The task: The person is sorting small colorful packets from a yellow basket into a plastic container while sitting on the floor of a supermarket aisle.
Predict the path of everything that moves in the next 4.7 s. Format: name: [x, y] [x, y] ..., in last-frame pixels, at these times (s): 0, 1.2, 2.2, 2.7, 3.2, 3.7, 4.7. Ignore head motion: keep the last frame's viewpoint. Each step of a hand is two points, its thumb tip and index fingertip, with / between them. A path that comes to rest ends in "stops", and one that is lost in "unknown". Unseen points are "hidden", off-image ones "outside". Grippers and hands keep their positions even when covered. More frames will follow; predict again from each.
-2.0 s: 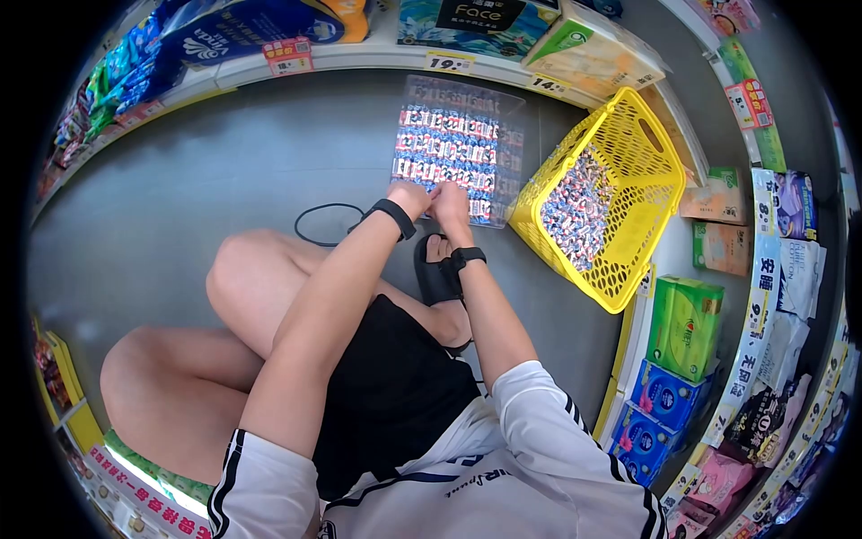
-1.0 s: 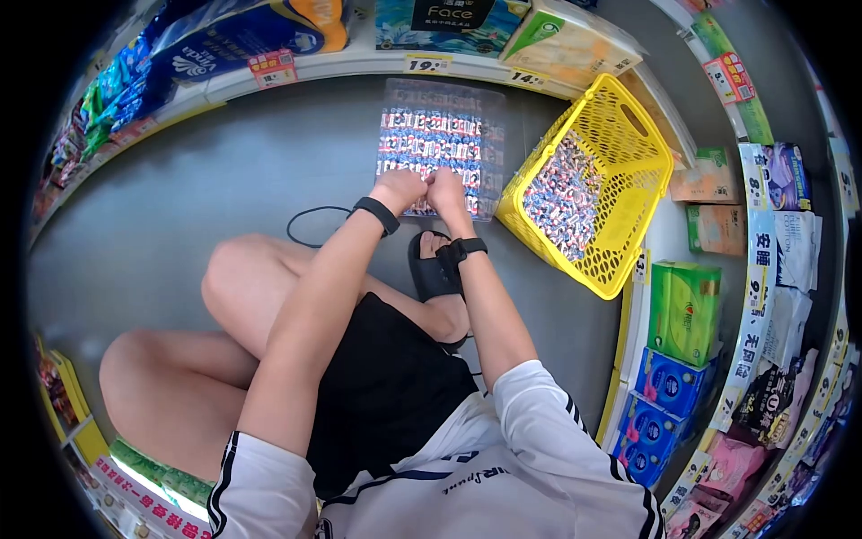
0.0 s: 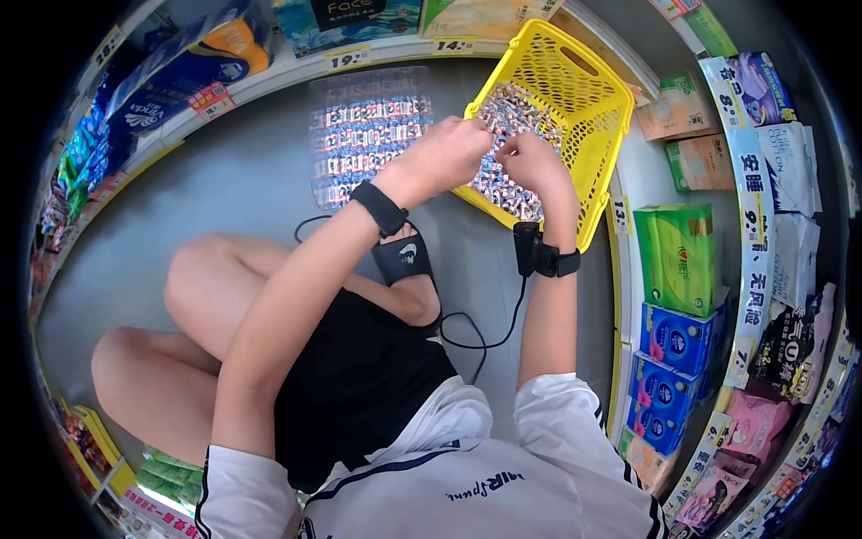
small blue and white candy packets: hidden hidden hidden [488, 142] [401, 140] [357, 148] [366, 182]
left hand: [477, 145]/[475, 145] [490, 151]/[486, 152] [512, 154]/[507, 152] [473, 145]/[486, 128] [406, 145]/[401, 122] [355, 151]/[354, 132] [357, 203]/[351, 205]
right hand: [509, 156]/[505, 154] [503, 159]/[497, 156] [527, 162]/[510, 157] [497, 154]/[491, 142] [406, 144]/[415, 130] [364, 151]/[367, 137] [371, 192]/[378, 184]

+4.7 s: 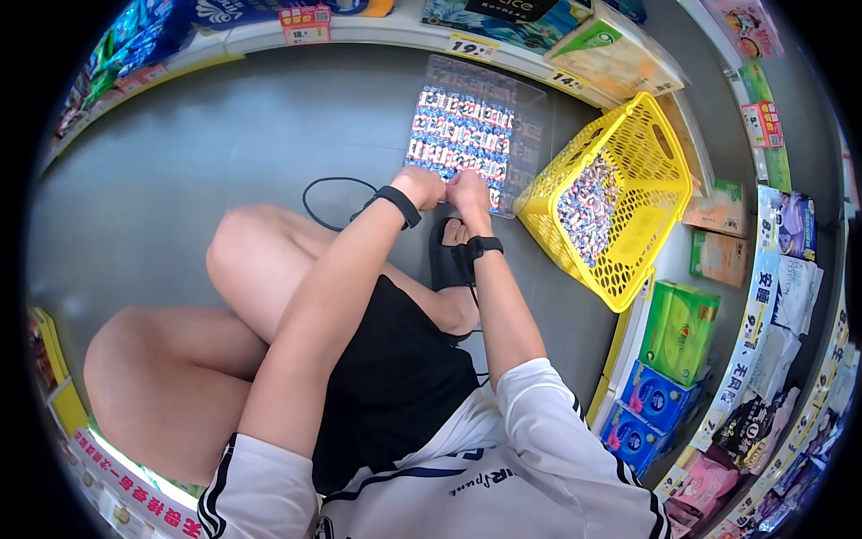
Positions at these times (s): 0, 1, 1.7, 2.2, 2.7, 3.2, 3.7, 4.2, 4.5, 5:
left hand: [435, 198]/[426, 196] [452, 213]/[431, 191] [448, 204]/[434, 188] [503, 189]/[500, 178] [593, 215]/[607, 213] [595, 209]/[594, 207] [584, 221]/[577, 218] [578, 222]/[572, 218] [585, 225]/[581, 220] [594, 206]/[596, 209]
right hand: [447, 190]/[455, 184] [448, 188]/[449, 183] [453, 182]/[452, 181] [520, 184]/[516, 176] [617, 221]/[609, 207] [616, 225]/[607, 211] [592, 220]/[584, 211] [585, 224]/[573, 207] [597, 224]/[588, 213] [599, 213]/[601, 197]

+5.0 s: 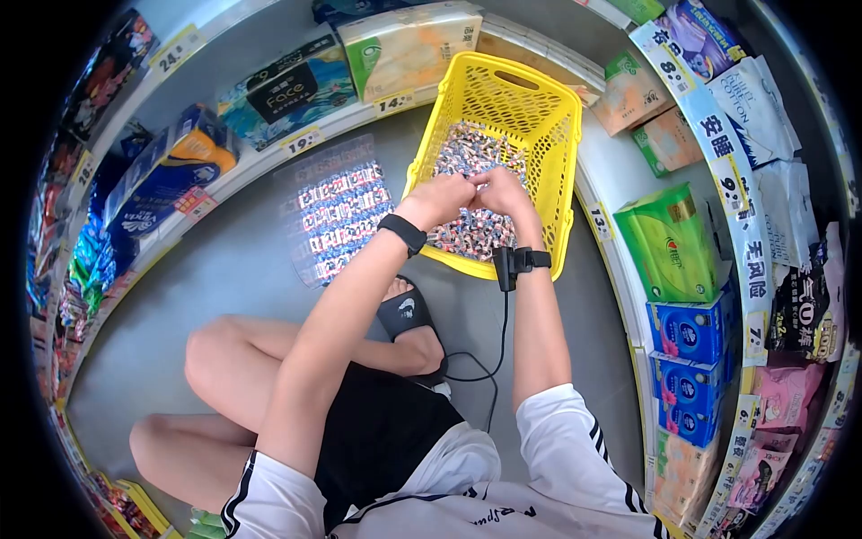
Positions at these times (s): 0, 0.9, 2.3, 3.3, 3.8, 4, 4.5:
small blue and white candy packets: [478, 185] [352, 201] [350, 253] [345, 252] hidden hidden hidden
left hand: [455, 200]/[462, 200] [344, 205]/[344, 193] [332, 271]/[338, 266] [341, 266]/[341, 258] [324, 252]/[335, 249] [337, 239]/[341, 238] [433, 198]/[436, 195]
right hand: [472, 200]/[468, 184] [366, 203]/[363, 183] [359, 257]/[361, 251] [355, 257]/[353, 249] [352, 245]/[356, 243] [353, 245]/[356, 240] [441, 207]/[447, 198]

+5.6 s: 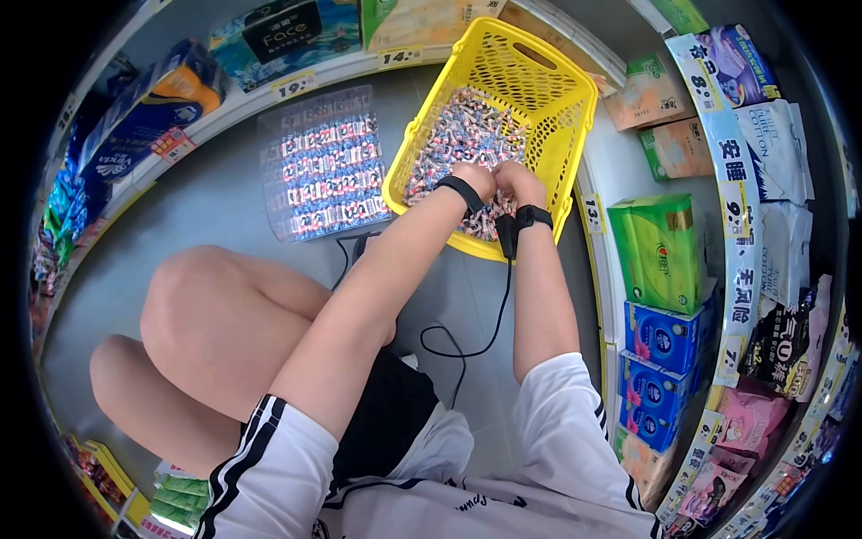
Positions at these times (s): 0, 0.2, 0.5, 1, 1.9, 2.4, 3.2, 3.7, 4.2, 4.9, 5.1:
small blue and white candy packets: hidden hidden hidden hidden hidden [455, 158] [324, 179] [334, 198] [332, 205] stops
left hand: [478, 191]/[476, 189] [483, 193]/[480, 191] [489, 187]/[487, 181] [487, 192]/[482, 192] [466, 168]/[474, 163] [429, 162]/[441, 148] [308, 180]/[309, 173] [307, 205]/[318, 198] [311, 221]/[318, 219] [321, 225]/[323, 225] [318, 229]/[324, 228]
right hand: [493, 181]/[498, 179] [489, 184]/[496, 186] [492, 182]/[500, 186] [488, 189]/[496, 193] [490, 156]/[486, 148] [449, 174]/[449, 164] [324, 183]/[326, 174] [335, 205]/[344, 197] [338, 208]/[346, 202] [338, 210]/[342, 207] [339, 213]/[342, 210]

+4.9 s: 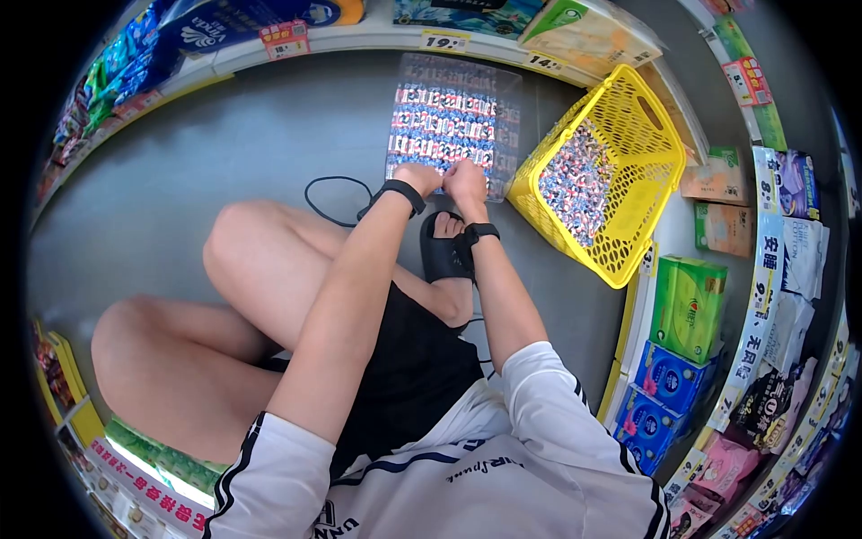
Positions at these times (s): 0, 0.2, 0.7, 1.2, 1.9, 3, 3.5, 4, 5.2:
left hand: [427, 183]/[425, 183] [424, 185]/[426, 186] [423, 172]/[434, 170] [483, 145]/[481, 146] [420, 181]/[426, 177] stops
right hand: [446, 175]/[450, 174] [446, 178]/[449, 176] [450, 175]/[451, 173] [473, 172]/[477, 165] [446, 176]/[456, 166] [443, 177]/[455, 179] [439, 181]/[457, 173] [441, 182]/[455, 173] [446, 182]/[458, 176]

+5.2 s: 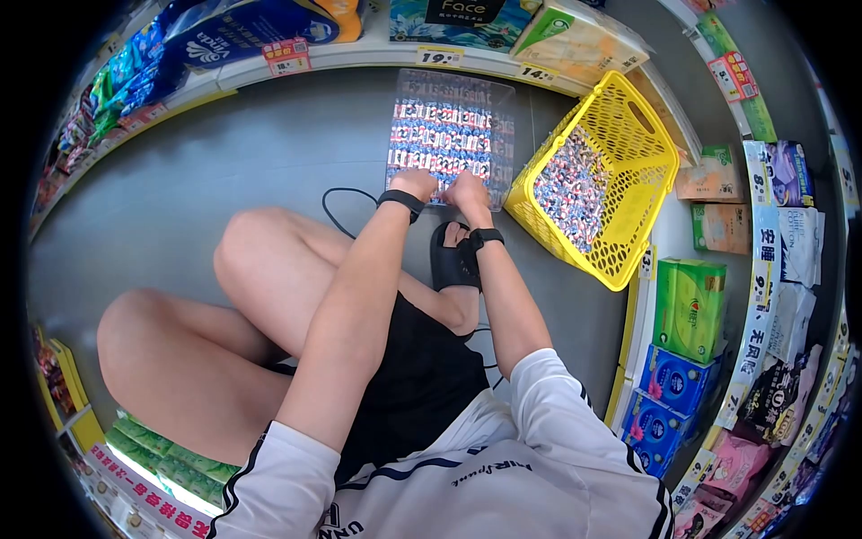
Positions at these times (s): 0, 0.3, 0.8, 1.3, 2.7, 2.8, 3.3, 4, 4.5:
left hand: [418, 193]/[430, 186] [417, 194]/[428, 187] [417, 194]/[430, 188] [417, 194]/[429, 187] [605, 172]/[603, 172] [606, 179]/[604, 178] [578, 196]/[580, 192] [569, 192]/[571, 184] [571, 201]/[571, 195]
right hand: [445, 194]/[456, 188] [440, 192]/[452, 188] [436, 188]/[455, 184] [439, 186]/[455, 187] [605, 191]/[601, 186] [609, 186]/[606, 181] [595, 194]/[581, 180] [575, 189]/[569, 176] [584, 192]/[573, 175]

